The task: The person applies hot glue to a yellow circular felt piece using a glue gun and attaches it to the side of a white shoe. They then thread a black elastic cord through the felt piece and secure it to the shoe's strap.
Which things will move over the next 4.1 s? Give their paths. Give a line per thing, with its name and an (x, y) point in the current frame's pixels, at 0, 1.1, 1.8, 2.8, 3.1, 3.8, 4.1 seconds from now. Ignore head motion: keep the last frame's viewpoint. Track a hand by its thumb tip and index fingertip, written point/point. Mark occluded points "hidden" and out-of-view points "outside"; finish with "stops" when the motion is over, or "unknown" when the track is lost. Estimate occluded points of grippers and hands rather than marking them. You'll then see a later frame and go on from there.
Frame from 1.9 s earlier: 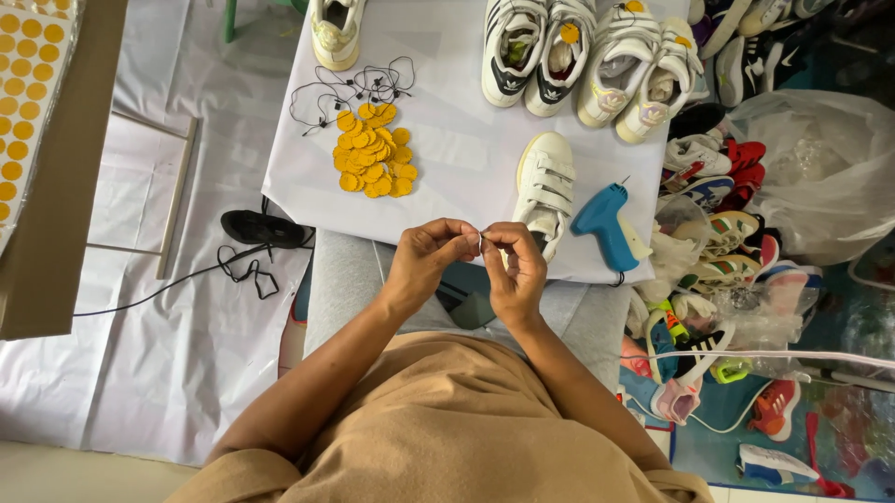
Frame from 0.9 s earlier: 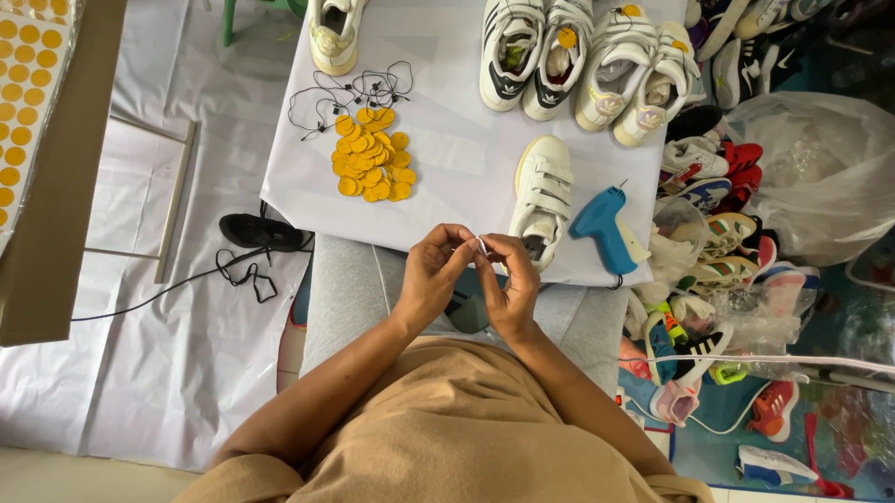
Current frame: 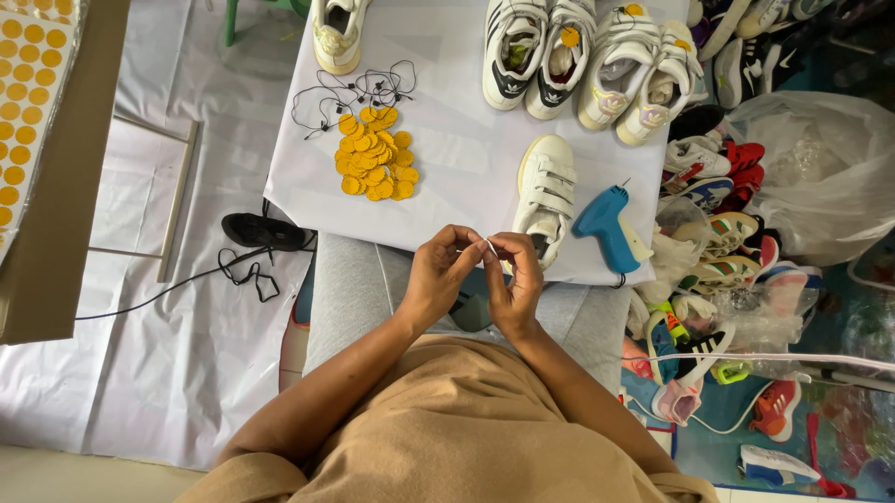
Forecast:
yellow round tag: (489, 246) (485, 248) (488, 250) hidden hidden hidden (470, 262)
thin black cord: hidden (492, 254) (472, 254) hidden hidden hidden hidden
left hand: (483, 244)/(483, 245) (476, 247)/(478, 246) (480, 249)/(478, 253) (474, 254)/(472, 254) (473, 251)/(473, 251) (469, 253)/(475, 255) (465, 251)/(471, 258)

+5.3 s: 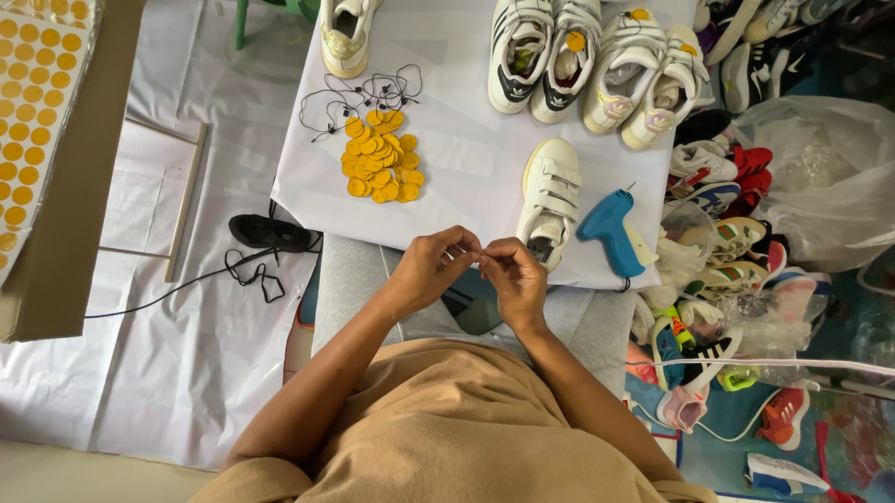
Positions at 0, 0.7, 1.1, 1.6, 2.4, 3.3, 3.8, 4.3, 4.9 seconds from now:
yellow round tag: hidden (493, 243) (493, 249) (493, 254) (489, 257) (491, 257) (495, 259) (484, 238) (469, 232)
thin black cord: hidden hidden hidden hidden hidden hidden (500, 251) (510, 230) (502, 231)
left hand: (472, 258)/(478, 254) (486, 234)/(490, 232) (489, 238)/(493, 236) (492, 251)/(492, 241) (487, 254)/(489, 245) (488, 253)/(489, 247) (491, 256)/(493, 248) (479, 231)/(478, 224) (466, 225)/(469, 215)
right hand: (479, 256)/(483, 255) (507, 239)/(499, 228) (503, 244)/(494, 245) (500, 248)/(493, 252) (497, 246)/(486, 252) (507, 238)/(492, 242) (524, 229)/(518, 232) (566, 222)/(558, 224) (563, 223)/(557, 224)

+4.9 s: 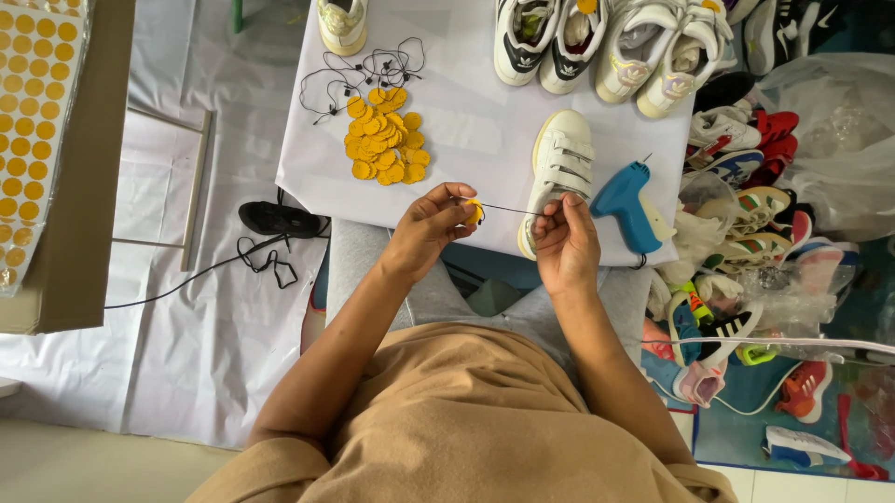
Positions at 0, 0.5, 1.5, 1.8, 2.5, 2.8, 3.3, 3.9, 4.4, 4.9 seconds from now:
thin black cord: (509, 210) (506, 215) (495, 217) (493, 220) (485, 228) (481, 233) (483, 233) (492, 226) (489, 229) (487, 231)
left hand: (471, 205)/(473, 194) (474, 215)/(478, 212) (447, 199)/(456, 196) (450, 201)/(458, 198) (460, 203)/(469, 198) (458, 200)/(467, 195) (460, 202)/(471, 197) (490, 222)/(499, 217) (491, 224)/(502, 221) (483, 224)/(493, 221)
right hand: (573, 198)/(567, 199) (566, 199)/(562, 200) (554, 205)/(552, 208) (549, 207)/(547, 208) (524, 214)/(522, 215) (520, 216)/(519, 218) (516, 218)/(515, 218) (485, 236)/(487, 220) (485, 233)/(486, 232) (475, 239)/(484, 225)

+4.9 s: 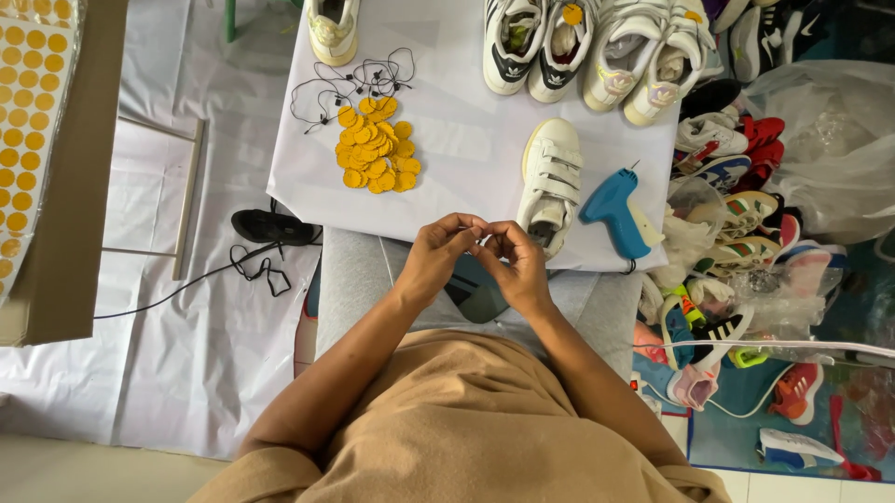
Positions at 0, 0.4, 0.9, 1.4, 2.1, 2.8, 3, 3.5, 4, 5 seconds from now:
thin black cord: (481, 239) (467, 246) hidden hidden (490, 240) (513, 234) (512, 227) (551, 143) (541, 165) hidden
left hand: (478, 232)/(487, 228) (465, 226)/(476, 223) (481, 254)/(496, 249) (487, 262)/(503, 260) (502, 255)/(504, 235) (509, 242)/(510, 240) (508, 239)/(510, 236) (551, 157)/(552, 150) (531, 169)/(532, 166) (533, 170)/(530, 172)
right hand: (470, 247)/(479, 233) (481, 242)/(482, 243) (496, 235)/(491, 234) (506, 232)/(497, 223) (504, 236)/(501, 233) (521, 235)/(520, 231) (525, 227)/(519, 226) (560, 140)/(553, 131) (550, 170)/(550, 164) (542, 197)/(552, 180)

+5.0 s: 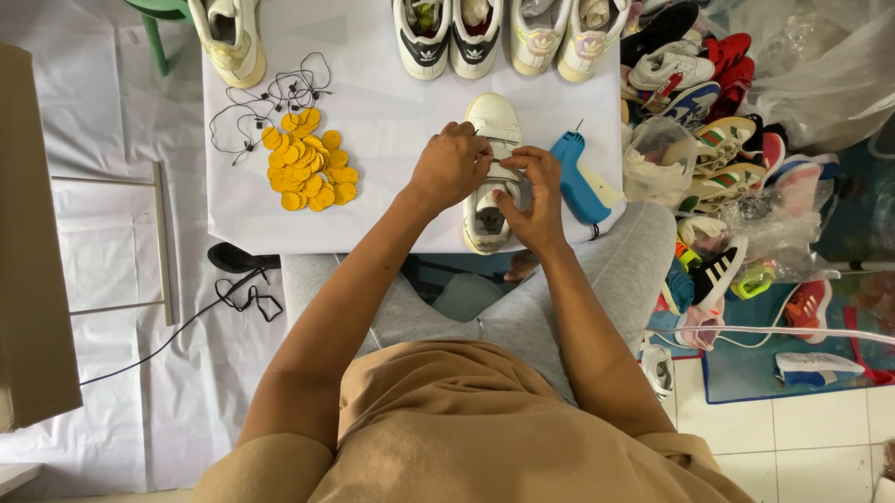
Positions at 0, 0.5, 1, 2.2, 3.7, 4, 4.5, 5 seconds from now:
left hand: (485, 156)/(483, 158) (486, 166)/(486, 162) (482, 187)/(486, 165) (490, 150)/(490, 153) (486, 159)/(483, 163) (487, 164)/(483, 165) (490, 180)/(484, 170) (490, 187)/(487, 170)

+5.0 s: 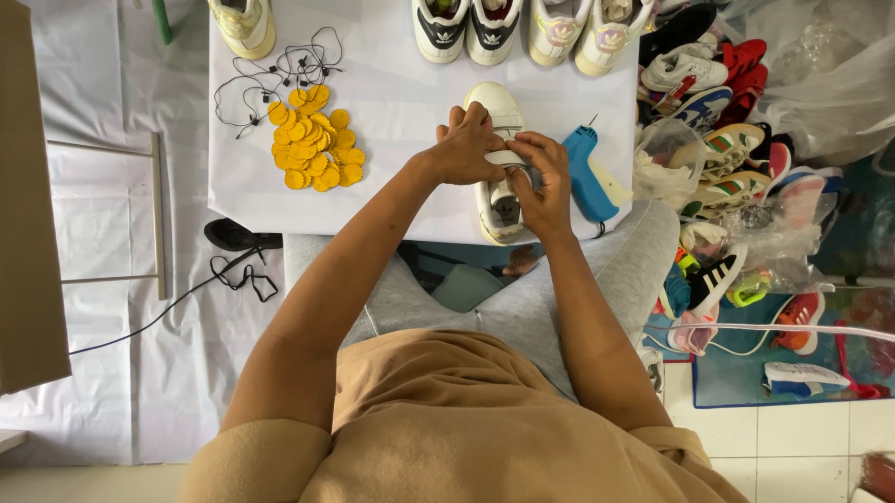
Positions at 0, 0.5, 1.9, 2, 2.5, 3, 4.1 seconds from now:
thin black cord: hidden hidden (489, 125) (489, 125) (490, 125) (491, 127) (464, 136)
left hand: (502, 176)/(499, 158) (489, 149)/(484, 160) (491, 154)/(489, 157) (490, 154)/(488, 156) (493, 154)/(493, 160) (491, 152)/(493, 164) (433, 118)/(439, 100)
right hand: (510, 166)/(504, 143) (509, 164)/(509, 150) (507, 162)/(504, 161) (505, 163)/(504, 160) (503, 163)/(513, 169) (500, 169)/(508, 173) (533, 167)/(536, 166)

